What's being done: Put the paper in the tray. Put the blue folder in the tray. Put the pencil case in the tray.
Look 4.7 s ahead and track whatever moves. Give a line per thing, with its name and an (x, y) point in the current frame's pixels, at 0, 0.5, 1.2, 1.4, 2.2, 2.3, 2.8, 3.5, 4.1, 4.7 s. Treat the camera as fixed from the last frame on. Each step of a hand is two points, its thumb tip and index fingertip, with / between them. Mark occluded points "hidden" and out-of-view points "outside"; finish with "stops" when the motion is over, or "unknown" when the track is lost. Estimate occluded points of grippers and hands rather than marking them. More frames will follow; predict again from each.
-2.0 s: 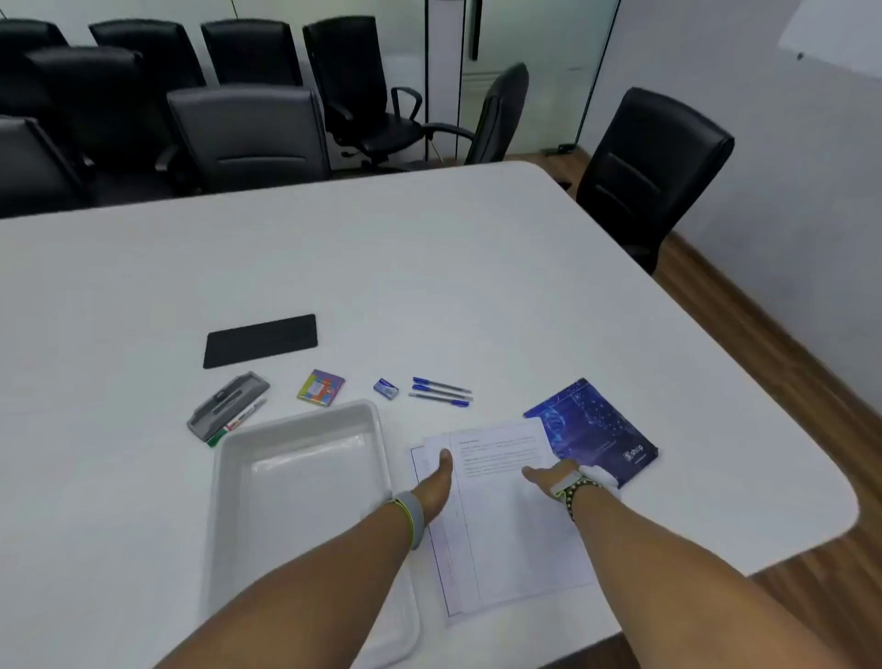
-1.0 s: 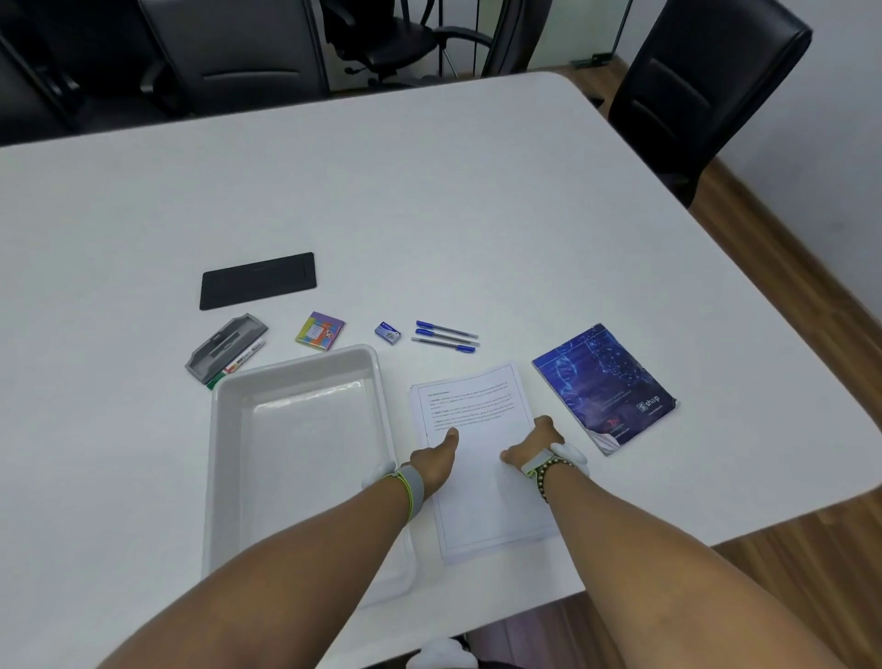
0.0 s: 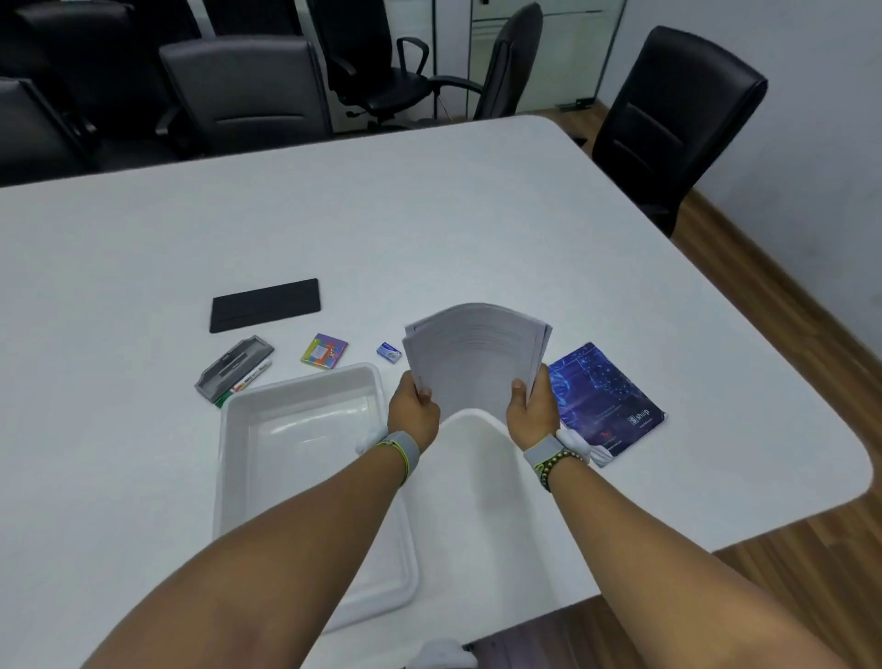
stack of white printed paper: (477, 364) (312, 414) (320, 494) stops
blue folder: (602, 400) (602, 400) (602, 400) (602, 400) (582, 415) (571, 412) (377, 382) (320, 518) (326, 504) (326, 504)
gray pencil case: (234, 367) (234, 367) (234, 367) (234, 367) (234, 367) (234, 367) (234, 367) (234, 367) (240, 368) (260, 386)
left hand: (422, 399)/(429, 389) (234, 432)/(227, 419) (311, 489)/(311, 487) (419, 395)/(406, 402) (551, 403)/(531, 400) (534, 400)/(526, 394) (313, 370)/(315, 372) (254, 482)/(246, 492) (231, 378)/(218, 357) (240, 401)/(247, 373)
right hand: (519, 382)/(534, 365) (351, 397)/(352, 403) (359, 429)/(385, 443) (474, 372)/(484, 385) (629, 410)/(626, 399) (615, 405)/(612, 394) (408, 366)/(417, 362) (327, 458)/(343, 462) (257, 367)/(231, 343) (263, 395)/(256, 368)

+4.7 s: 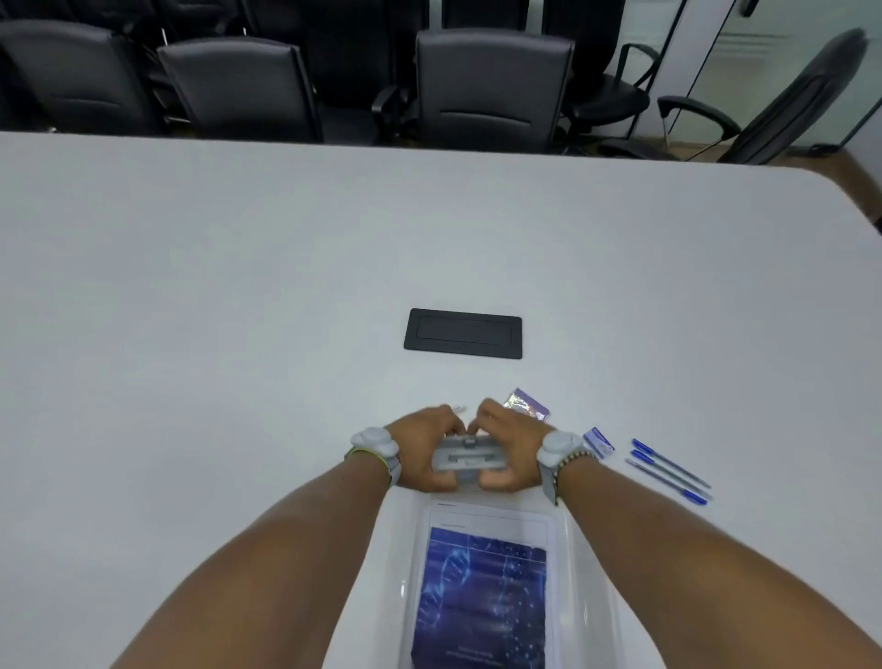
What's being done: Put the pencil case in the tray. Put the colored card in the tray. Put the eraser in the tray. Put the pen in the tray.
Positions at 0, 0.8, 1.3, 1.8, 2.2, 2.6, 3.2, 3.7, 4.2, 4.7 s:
gray pencil case: (469, 455) (483, 488) stops
green-capped white marker: hidden (437, 428) (477, 471) (492, 475) stops
multicolored card pack: (525, 407) (525, 407) (525, 407) (525, 407) (516, 406) (547, 461) (560, 549) stops
small blue and white eraser: (598, 443) (598, 443) (598, 443) (598, 443) (598, 443) (598, 442) (598, 441) (579, 437) (555, 500) (549, 503)
left hand: (455, 477)/(460, 437) (416, 435)/(423, 423) (456, 471)/(463, 464) (489, 449)/(487, 445) (502, 425)/(514, 393) (536, 479)/(537, 441) (595, 443)/(591, 436) (584, 439)/(586, 425) (572, 488)/(563, 480) (558, 392)/(544, 368)
right hand: (480, 477)/(472, 436) (457, 422)/(449, 418) (503, 480)/(496, 470) (514, 436)/(513, 429) (519, 426)/(524, 408) (549, 490)/(552, 452) (617, 448)/(617, 450) (597, 445)/(598, 437) (581, 497)/(582, 492) (670, 460)/(664, 455)

